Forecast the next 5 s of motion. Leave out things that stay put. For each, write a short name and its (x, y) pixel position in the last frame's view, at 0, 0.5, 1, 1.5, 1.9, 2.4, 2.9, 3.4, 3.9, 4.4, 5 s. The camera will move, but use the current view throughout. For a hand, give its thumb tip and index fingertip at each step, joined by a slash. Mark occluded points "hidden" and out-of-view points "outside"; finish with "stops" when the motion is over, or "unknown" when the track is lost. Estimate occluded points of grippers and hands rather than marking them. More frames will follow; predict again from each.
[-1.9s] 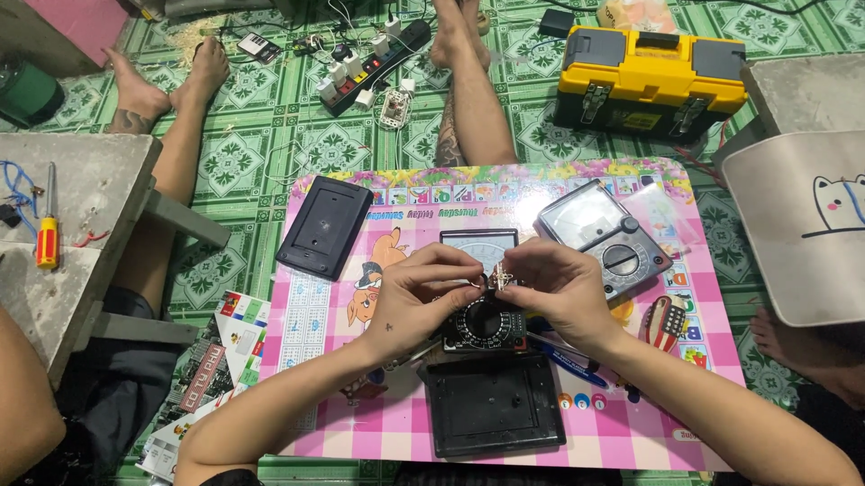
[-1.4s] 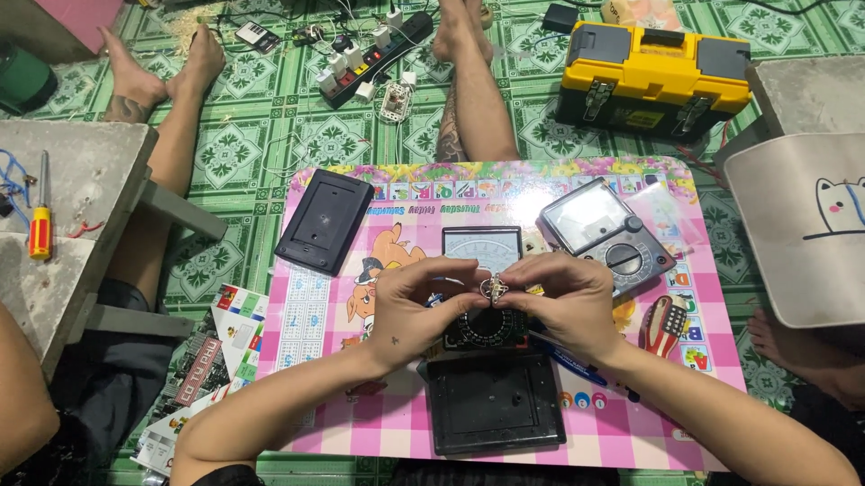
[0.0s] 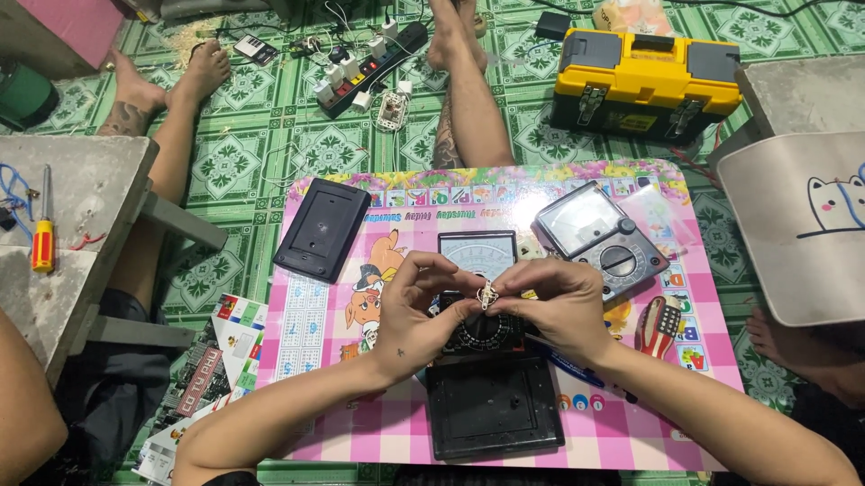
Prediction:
left hand: (483, 304)/(454, 272) (479, 295)/(447, 267) (483, 299)/(448, 250) (482, 306)/(451, 273) (486, 310)/(463, 297) (486, 318)/(454, 298) (485, 318)/(447, 303) (487, 307)/(457, 288) (483, 310)/(445, 255) (483, 310)/(461, 253) (471, 292)/(473, 274)
right hand: (490, 309)/(502, 288) (488, 302)/(498, 284) (492, 302)/(502, 279) (492, 305)/(503, 283) (494, 308)/(507, 294) (498, 314)/(507, 291) (506, 310)/(502, 281) (496, 310)/(496, 274) (503, 304)/(496, 276) (487, 322)/(487, 277) (493, 311)/(495, 282)

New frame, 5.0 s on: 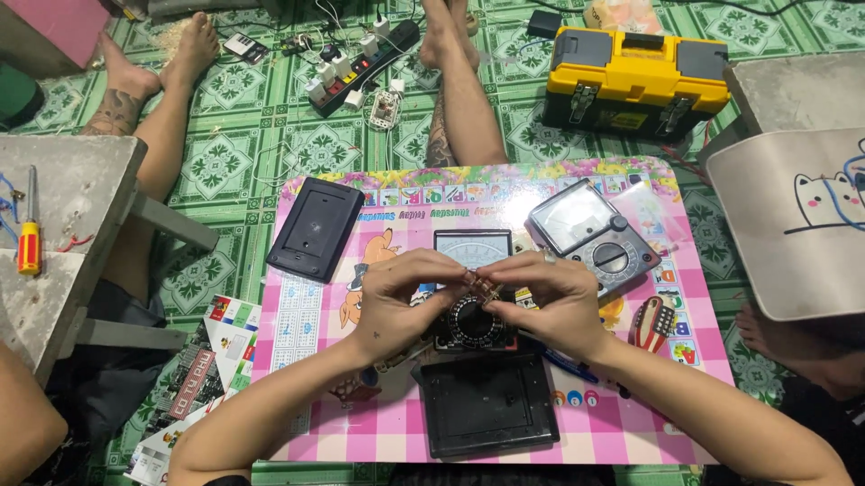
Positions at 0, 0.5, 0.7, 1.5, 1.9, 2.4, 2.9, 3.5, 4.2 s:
left hand: (465, 289)/(467, 271) (473, 298)/(472, 282) (473, 296)/(481, 284) (474, 294)/(472, 268) (473, 294)/(474, 291) (476, 297)/(478, 289) (475, 297)/(477, 287) (471, 301)/(467, 277) (470, 304)/(467, 280)
right hand: (488, 308)/(490, 279) (487, 307)/(490, 274) (488, 311)/(488, 278) (487, 308)/(490, 277) (491, 303)/(489, 277) (489, 302)/(488, 274) (486, 307)/(487, 280) (488, 305)/(494, 293) (483, 310)/(489, 300)

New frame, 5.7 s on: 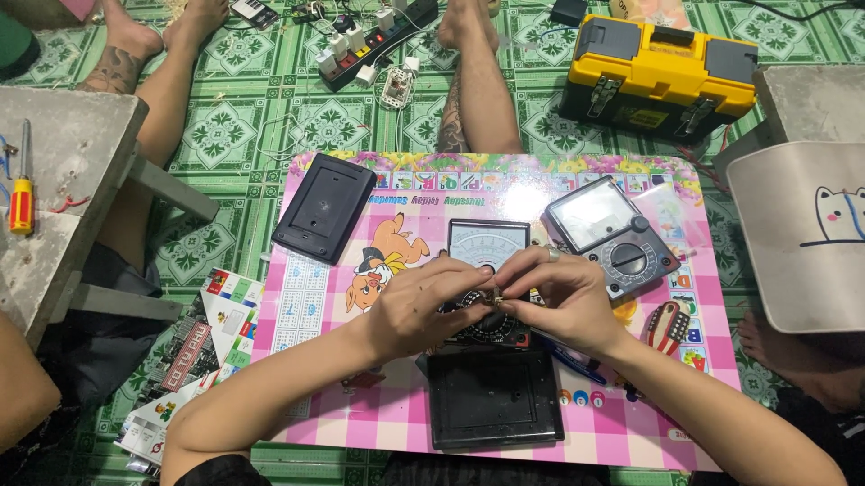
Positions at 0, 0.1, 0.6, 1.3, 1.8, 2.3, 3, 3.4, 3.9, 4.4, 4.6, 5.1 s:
small metal meter coil movement: (493, 296) (493, 296) (492, 298) (494, 297) (488, 271) (489, 266) (495, 272) (493, 285) (494, 291) (494, 293) (503, 288) (537, 278)
left hand: (489, 297)/(494, 270) (488, 297)/(494, 270) (491, 298)/(493, 267) (490, 300)/(486, 265) (478, 276)/(466, 239) (475, 257)/(480, 245) (490, 284)/(492, 257) (491, 292)/(496, 274) (491, 299)/(494, 286) (488, 299)/(494, 287) (501, 292)/(507, 279) (458, 252)/(465, 199)
right hand: (499, 309)/(504, 298) (499, 309)/(504, 298) (498, 309)/(503, 298) (504, 300)/(506, 289) (507, 293)/(505, 277) (501, 292)/(501, 266) (496, 294)/(499, 252) (494, 306)/(497, 263) (496, 314)/(496, 272) (501, 318)/(499, 273) (507, 311)/(505, 264) (537, 302)/(536, 260)

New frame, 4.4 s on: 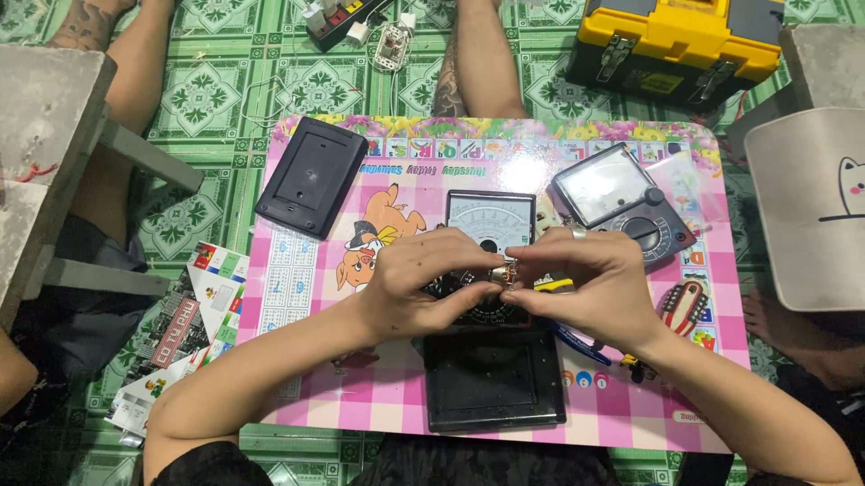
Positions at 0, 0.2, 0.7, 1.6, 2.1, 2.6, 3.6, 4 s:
small metal meter coil movement: (504, 273) (516, 268) (551, 255) (551, 268) (541, 273) (541, 259) (555, 241) (554, 247)
black analog multimeter: (489, 258) (489, 258) (490, 259) (485, 264) (491, 259) (493, 256) (493, 286) (494, 285)
left hand: (499, 280)/(506, 266) (515, 273)/(523, 257) (462, 227)/(471, 168) (438, 230)/(446, 196) (445, 240)/(449, 192) (442, 240)/(443, 188) (449, 283)/(454, 246) (451, 278)/(456, 239)
right hand: (511, 299)/(510, 250) (519, 293)/(519, 240) (549, 282)/(551, 236) (545, 294)/(558, 250) (538, 296)/(548, 255) (542, 285)/(550, 239) (552, 267)/(563, 229) (550, 270)/(560, 232)

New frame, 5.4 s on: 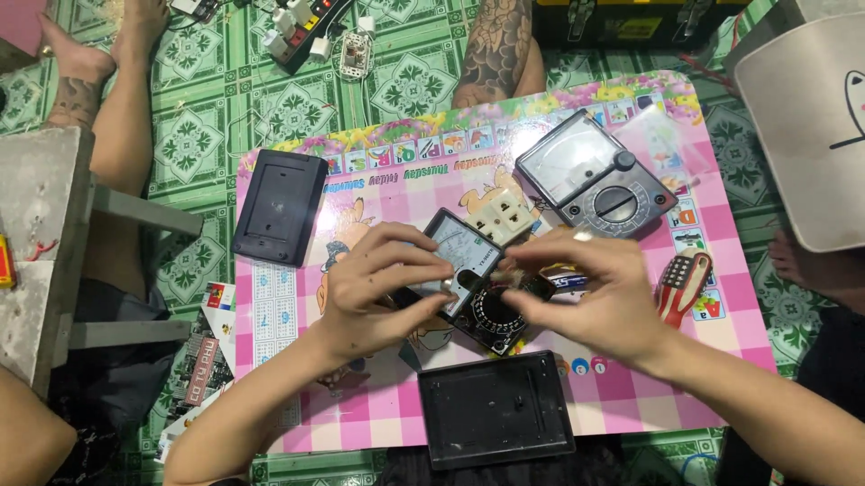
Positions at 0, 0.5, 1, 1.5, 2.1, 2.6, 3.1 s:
small metal meter coil movement: (508, 274) (545, 231) (549, 227) (531, 246) (527, 271) (539, 277) (536, 290)
black analog multimeter: (473, 282) (473, 282) (477, 279) (477, 277) (475, 279) (456, 292) (443, 271)
left hand: (450, 289)/(451, 276) (440, 277)/(441, 261) (429, 265)/(436, 268) (417, 261)/(424, 251) (421, 260)/(436, 258) (402, 261)/(413, 262) (387, 253)/(394, 247)
right hand: (502, 299)/(500, 257) (545, 241)/(543, 216) (546, 245)/(543, 209) (528, 266)/(529, 231) (527, 295)/(520, 257) (543, 309)/(538, 257) (541, 318)/(540, 271)

